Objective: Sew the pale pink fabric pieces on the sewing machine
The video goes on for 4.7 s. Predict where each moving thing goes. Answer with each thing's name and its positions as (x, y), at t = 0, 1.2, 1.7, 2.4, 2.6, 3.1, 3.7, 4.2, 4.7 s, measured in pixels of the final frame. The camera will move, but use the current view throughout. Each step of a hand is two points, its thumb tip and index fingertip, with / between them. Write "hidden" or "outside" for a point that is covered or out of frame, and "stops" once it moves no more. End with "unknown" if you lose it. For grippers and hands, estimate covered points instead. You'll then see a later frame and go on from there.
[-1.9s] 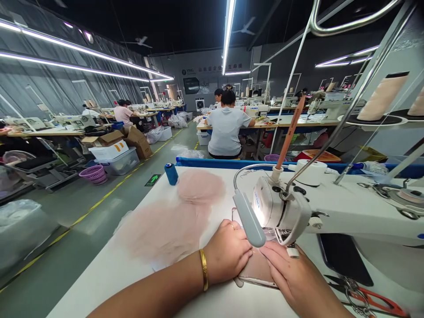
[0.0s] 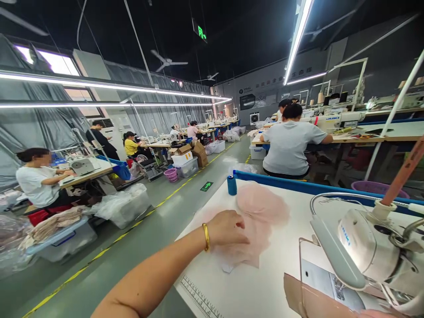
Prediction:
sheer pale pink fabric piece: hidden (239, 243) (325, 314) outside outside outside outside outside outside
left hand: (245, 238)/(242, 229) (239, 232)/(242, 235) (312, 309)/(318, 317) outside outside outside/(334, 314) outside/(338, 316) stops

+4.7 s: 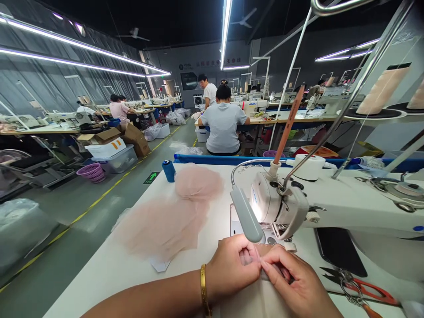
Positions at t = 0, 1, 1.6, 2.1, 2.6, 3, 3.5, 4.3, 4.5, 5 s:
sheer pale pink fabric piece: (254, 290) (254, 291) (255, 288) (256, 285) (256, 287) (256, 285) (257, 285) (256, 287) (258, 284) (260, 278)
left hand: (260, 268)/(253, 264) (262, 270)/(253, 264) (266, 265)/(268, 267) (261, 264)/(270, 268) (265, 264)/(273, 270) (266, 267)/(266, 262) (267, 272)/(259, 259) (268, 268)/(257, 268) (258, 261)/(246, 266) (257, 255)/(254, 264)
right hand: (263, 261)/(265, 276) (265, 262)/(266, 275) (264, 259)/(268, 272) (266, 261)/(262, 255) (265, 260)/(265, 266) (268, 259)/(267, 266) (268, 258)/(265, 266) (269, 261)/(267, 269) (261, 255)/(262, 265) (262, 245)/(261, 248)

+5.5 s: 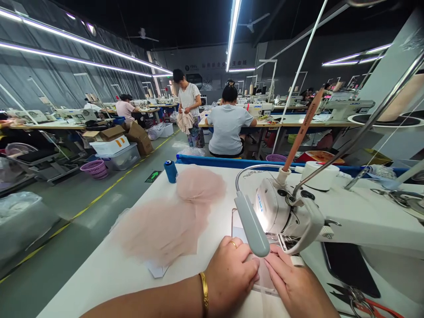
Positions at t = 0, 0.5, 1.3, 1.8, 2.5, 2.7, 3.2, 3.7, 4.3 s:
sheer pale pink fabric piece: (263, 279) (263, 273) (261, 260) (260, 251) (262, 290) (263, 284) (261, 269) (259, 255) (260, 268)
left hand: (255, 269)/(253, 269) (258, 270)/(254, 262) (248, 267)/(256, 261) (248, 252)/(255, 259) (252, 288)/(241, 292) (255, 295)/(247, 292) (253, 269)/(249, 273) (247, 255)/(253, 262) (246, 277)/(243, 283)
right hand: (273, 262)/(257, 251) (272, 258)/(259, 242) (276, 266)/(269, 264) (275, 260)/(268, 257) (271, 293)/(279, 309) (271, 291)/(279, 306) (278, 275)/(265, 272) (270, 257)/(261, 251) (274, 280)/(262, 279)

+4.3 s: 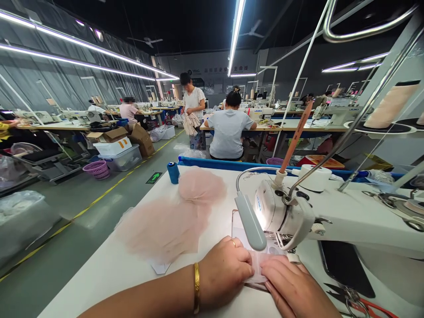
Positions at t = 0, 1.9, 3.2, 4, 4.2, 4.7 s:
sheer pale pink fabric piece: (259, 266) (256, 247) (261, 274) (261, 250) stops
left hand: (246, 275)/(242, 280) (259, 272)/(244, 237) (255, 293)/(249, 282) (259, 259)/(254, 250) (264, 256)/(256, 250) (251, 252)/(252, 250)
right hand: (272, 278)/(261, 277) (279, 255)/(272, 248) (274, 280)/(264, 275) (272, 257)/(262, 253) (268, 260)/(259, 251) (268, 262)/(257, 253)

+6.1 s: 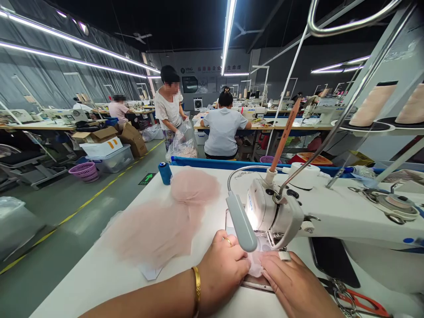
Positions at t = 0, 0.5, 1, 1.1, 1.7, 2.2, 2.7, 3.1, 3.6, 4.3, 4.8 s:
sheer pale pink fabric piece: (256, 262) (252, 255) (256, 260) (254, 265) (253, 259) (253, 258) (253, 245) (250, 241) (225, 242) (225, 280) (239, 269)
left hand: (244, 260)/(243, 271) (240, 257)/(249, 257) (246, 268)/(245, 277) (246, 275)/(242, 286) (244, 260)/(243, 270) (241, 265)/(237, 275) (242, 249)/(244, 258) (236, 241)/(242, 239) (221, 221)/(223, 230) (226, 256)/(217, 258) (230, 253)/(227, 247)
right hand: (272, 272)/(264, 275) (264, 265)/(254, 263) (266, 278)/(256, 278) (267, 283)/(258, 285) (269, 274)/(253, 267) (270, 276)/(254, 269) (270, 260)/(252, 256) (267, 255)/(253, 245) (257, 272)/(240, 262) (251, 279)/(241, 289) (254, 281)/(252, 290)

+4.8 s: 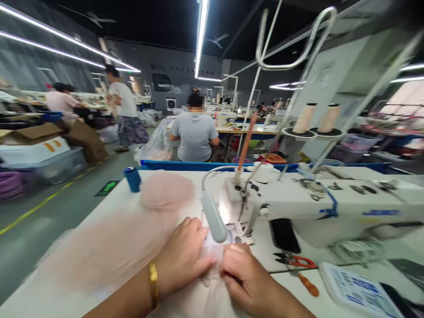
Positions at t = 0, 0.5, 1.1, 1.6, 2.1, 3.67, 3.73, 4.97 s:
sheer pale pink fabric piece: (213, 267) (215, 259) (217, 260) (218, 268) (220, 274) (226, 269) (226, 275) (225, 271)
right hand: (227, 274)/(225, 282) (229, 264)/(230, 265) (229, 256)/(226, 252) (228, 259)/(226, 259) (229, 255)/(228, 266) (232, 252)/(236, 256) (231, 252)/(236, 260) (236, 254)/(223, 246)

